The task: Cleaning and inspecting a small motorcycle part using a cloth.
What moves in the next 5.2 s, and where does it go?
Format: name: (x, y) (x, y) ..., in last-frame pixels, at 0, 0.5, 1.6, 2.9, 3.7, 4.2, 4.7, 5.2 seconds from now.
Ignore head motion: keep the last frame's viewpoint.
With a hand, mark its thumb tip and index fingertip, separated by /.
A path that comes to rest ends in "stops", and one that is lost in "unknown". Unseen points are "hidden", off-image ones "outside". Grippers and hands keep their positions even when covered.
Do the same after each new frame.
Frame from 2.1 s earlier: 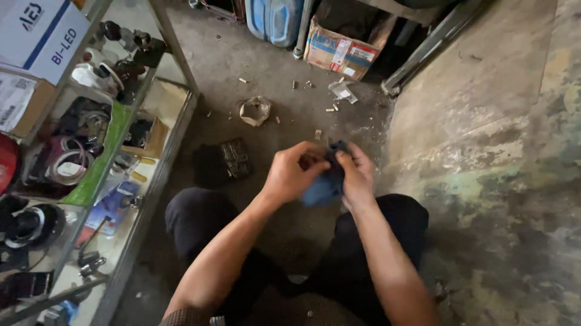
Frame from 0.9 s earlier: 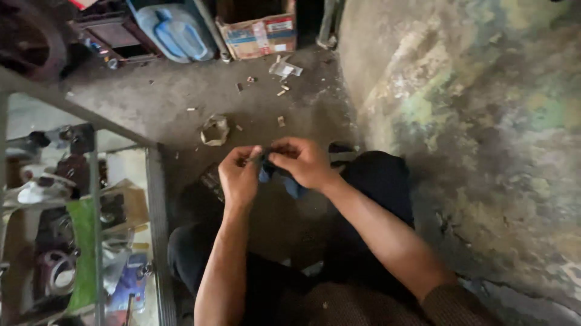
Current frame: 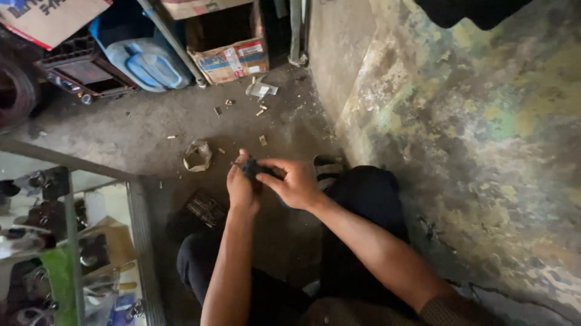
dark blue cloth: (257, 170) (240, 197) (254, 210) (273, 211) (263, 204) (256, 199) (255, 203) (263, 202)
small thin metal part: (237, 164) (228, 185) (228, 186) hidden hidden hidden hidden hidden
left hand: (241, 154)/(249, 165) (224, 173)/(233, 176) (229, 193)/(230, 189) (244, 191)/(243, 190) (235, 186)/(235, 186) (214, 185)/(220, 184) (223, 187)/(224, 185) (240, 191)/(235, 183)
right hand: (260, 177)/(260, 164) (245, 199)/(242, 188) (246, 189)/(238, 187) (254, 201)/(249, 196) (249, 194)/(250, 189) (249, 190)/(248, 182) (248, 187)/(244, 181) (251, 186)/(246, 181)

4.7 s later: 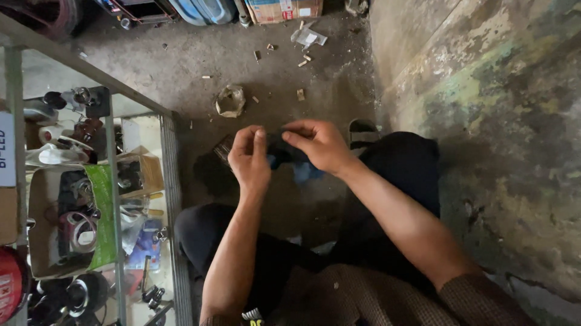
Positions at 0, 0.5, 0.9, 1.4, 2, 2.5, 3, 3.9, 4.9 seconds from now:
dark blue cloth: (290, 156) (298, 156) (288, 149) (290, 155) (302, 157) (291, 169) (287, 148) (305, 128) (335, 129)
small thin metal part: hidden hidden hidden (269, 137) (270, 141) (271, 146) (240, 140) (191, 130) (235, 166)
left hand: (261, 132)/(262, 131) (277, 139)/(274, 131) (269, 137)/(271, 127) (272, 143)/(260, 126) (268, 142)/(266, 135) (278, 144)/(277, 137) (270, 136)/(271, 139) (180, 140)/(190, 145) (239, 168)/(238, 169)
right hand: (286, 138)/(283, 131) (289, 136)/(284, 131) (290, 131)/(285, 125) (287, 137)/(282, 130) (292, 137)/(284, 135) (290, 144)/(283, 140) (286, 146)/(286, 135) (312, 116)/(312, 106) (354, 112)/(359, 111)

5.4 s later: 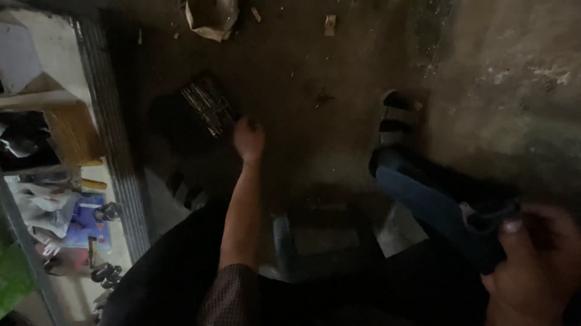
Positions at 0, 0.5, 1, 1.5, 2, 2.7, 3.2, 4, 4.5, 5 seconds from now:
dark blue cloth: (445, 210) (439, 223) (413, 207) (362, 271) (358, 322) outside outside (330, 264) (328, 274) (339, 283)
small metal part: hidden (268, 102) (280, 95) (304, 157) outside outside outside outside outside (310, 297)
left hand: (257, 122)/(247, 117) (274, 108)/(271, 106) (288, 98)/(281, 93) outside outside outside outside outside outside (316, 302)/(304, 297)
right hand: (507, 214)/(513, 213) (502, 233)/(506, 229) (480, 224)/(471, 217) (395, 247)/(394, 235) (383, 283)/(381, 271) (318, 292)/(297, 281) (369, 279)/(327, 272) (335, 272)/(327, 273) (338, 275)/(331, 270) (347, 298)/(338, 274)

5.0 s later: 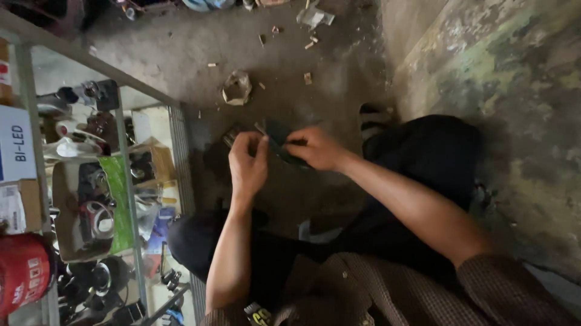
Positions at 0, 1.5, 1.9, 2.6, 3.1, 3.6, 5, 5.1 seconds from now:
dark blue cloth: (283, 145) (281, 145) (281, 144) (280, 146) (290, 149) (292, 149) (299, 131) (308, 123)
small metal part: (262, 136) (267, 137) (260, 139) (259, 140) (263, 138) (278, 150) (288, 153) (285, 150)
left hand: (265, 138)/(262, 140) (268, 140)/(269, 138) (264, 140)/(264, 144) (268, 142)/(271, 142) (263, 139)/(268, 136) (283, 151)/(277, 149) (287, 150)/(296, 161) (286, 149)/(294, 159)
right hand: (287, 149)/(286, 147) (289, 145)/(291, 143) (285, 147)/(286, 141) (286, 147)/(288, 143) (297, 129)/(294, 132) (290, 142)/(286, 147) (309, 107)/(304, 114) (319, 97)/(309, 102)

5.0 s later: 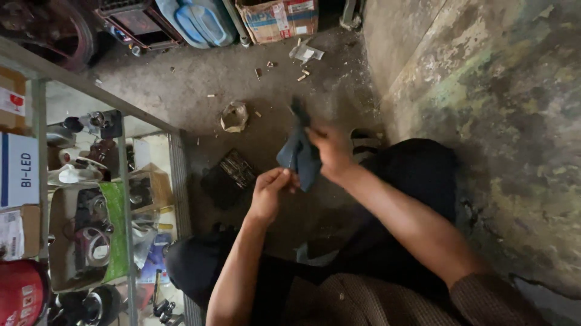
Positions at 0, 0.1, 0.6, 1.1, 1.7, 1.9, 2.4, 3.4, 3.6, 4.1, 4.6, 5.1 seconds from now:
dark blue cloth: (299, 152) (307, 145) (300, 184) (299, 180) (310, 190) (308, 184) (303, 194) (292, 185) (288, 175) (293, 183) (280, 174) (291, 162)
small metal part: (289, 173) (285, 170) (275, 163) (270, 163) (299, 180) (288, 173) (286, 170) (278, 161) (277, 161) (277, 160) (262, 158) (278, 160)
left hand: (288, 170)/(296, 181) (286, 169)/(294, 179) (278, 166)/(275, 168) (266, 162)/(268, 154) (298, 184)/(298, 178) (286, 178)/(288, 174) (284, 174)/(285, 171) (276, 162)/(275, 158) (275, 161)/(273, 156) (274, 161)/(272, 157) (267, 159)/(262, 162) (277, 164)/(274, 153)
right hand: (308, 130)/(303, 137) (316, 121)/(308, 125) (294, 168)/(286, 166) (293, 170)/(285, 168) (304, 142)/(298, 151) (292, 166)/(287, 169) (292, 179)/(286, 186) (290, 169)/(285, 164) (289, 169)/(286, 163) (287, 168)/(284, 163) (286, 174)/(283, 168) (295, 150)/(286, 150)

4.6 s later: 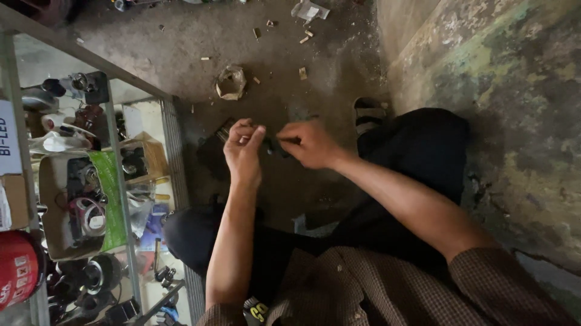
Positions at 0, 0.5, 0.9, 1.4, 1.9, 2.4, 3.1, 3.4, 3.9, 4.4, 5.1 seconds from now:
dark blue cloth: (276, 145) (287, 133) (286, 133) (289, 161) (285, 152) (288, 158) (285, 150) (284, 144) (282, 149) (286, 133) (295, 140)
small metal part: (256, 128) (273, 130) (272, 130) (276, 136) (269, 130) (270, 132) (259, 128) (261, 127) (263, 131) (278, 134) (281, 137)
left hand: (261, 130)/(256, 132) (273, 135)/(269, 123) (272, 135)/(267, 127) (273, 136)/(270, 130) (268, 131)/(267, 133) (269, 134)/(269, 133) (257, 128)/(261, 127) (255, 126)/(259, 128) (259, 130)/(261, 135) (278, 138)/(275, 135) (282, 137)/(282, 142)
right hand: (282, 146)/(279, 139) (291, 119)/(282, 120) (290, 124)/(284, 116) (281, 149)/(270, 147) (280, 144)/(279, 143) (282, 143)/(279, 138) (282, 140)/(279, 136) (283, 136)/(278, 131) (283, 143)/(279, 136) (287, 130)/(280, 126) (294, 126)/(286, 125)

